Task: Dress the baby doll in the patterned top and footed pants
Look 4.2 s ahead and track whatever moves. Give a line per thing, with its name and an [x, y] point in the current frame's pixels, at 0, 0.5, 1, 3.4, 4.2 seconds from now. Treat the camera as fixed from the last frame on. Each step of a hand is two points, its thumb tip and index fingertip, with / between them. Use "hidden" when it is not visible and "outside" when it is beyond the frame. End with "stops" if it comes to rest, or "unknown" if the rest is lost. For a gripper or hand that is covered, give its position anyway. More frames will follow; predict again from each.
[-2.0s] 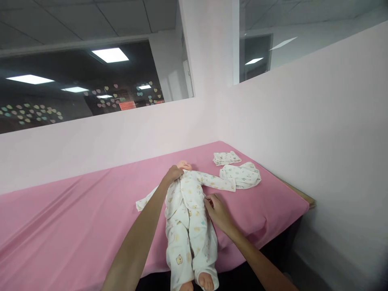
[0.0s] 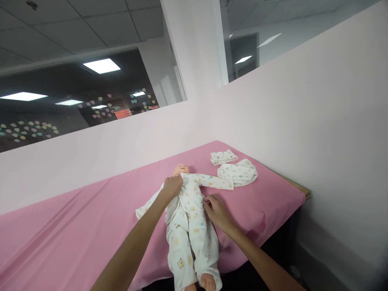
left hand: [177, 185]/[179, 184] [179, 185]/[173, 187] [177, 186]/[177, 186] [182, 194]/[185, 191] [177, 197]/[180, 197]
right hand: [205, 201]/[204, 205] [205, 201]/[204, 205] [205, 201]/[205, 206] [199, 193]/[200, 198] [184, 192]/[185, 196]

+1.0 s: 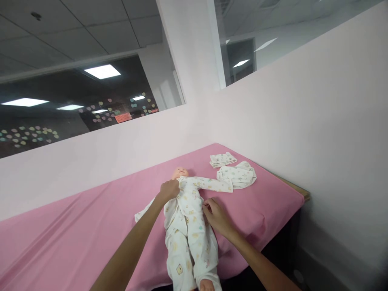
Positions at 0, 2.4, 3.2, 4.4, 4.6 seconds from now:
white patterned baby top: [184, 194] [179, 191] [177, 191] [159, 206] [160, 208]
left hand: [176, 189]/[177, 190] [181, 197]/[184, 194] [176, 200]/[179, 200] [146, 195]/[147, 199] [143, 202]/[144, 204]
right hand: [205, 204]/[204, 209] [198, 197]/[199, 201] [184, 195]/[184, 200] [200, 173]/[200, 172] [170, 187]/[170, 185]

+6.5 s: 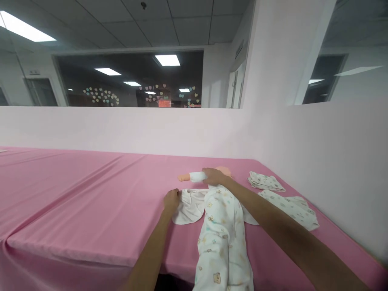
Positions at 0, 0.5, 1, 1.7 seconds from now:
baby doll: [223, 207] [215, 215] [220, 215] [217, 218]
white patterned baby top: [192, 205] [191, 212] [248, 208] hidden
left hand: [179, 192]/[179, 197] [188, 199]/[186, 201] [219, 191]/[217, 195] [230, 198]/[231, 199]
right hand: [205, 182]/[203, 177] [193, 192]/[193, 184] [281, 216]/[286, 227] unknown

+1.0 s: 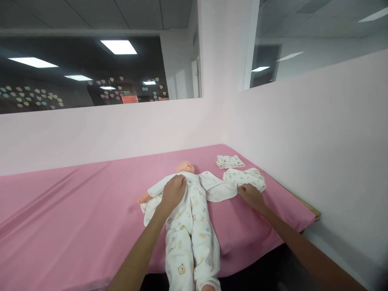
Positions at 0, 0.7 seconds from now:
left hand: [185, 180]/[185, 184] [199, 183]/[200, 184]

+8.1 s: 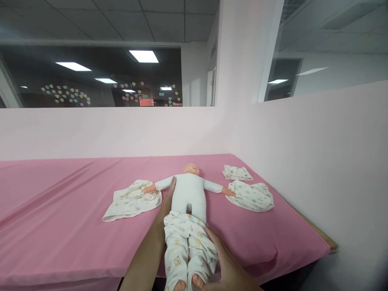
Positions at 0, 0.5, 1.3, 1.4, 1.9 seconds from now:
white patterned baby pants: [189, 243] [189, 247] [193, 252] [194, 254] [196, 280]

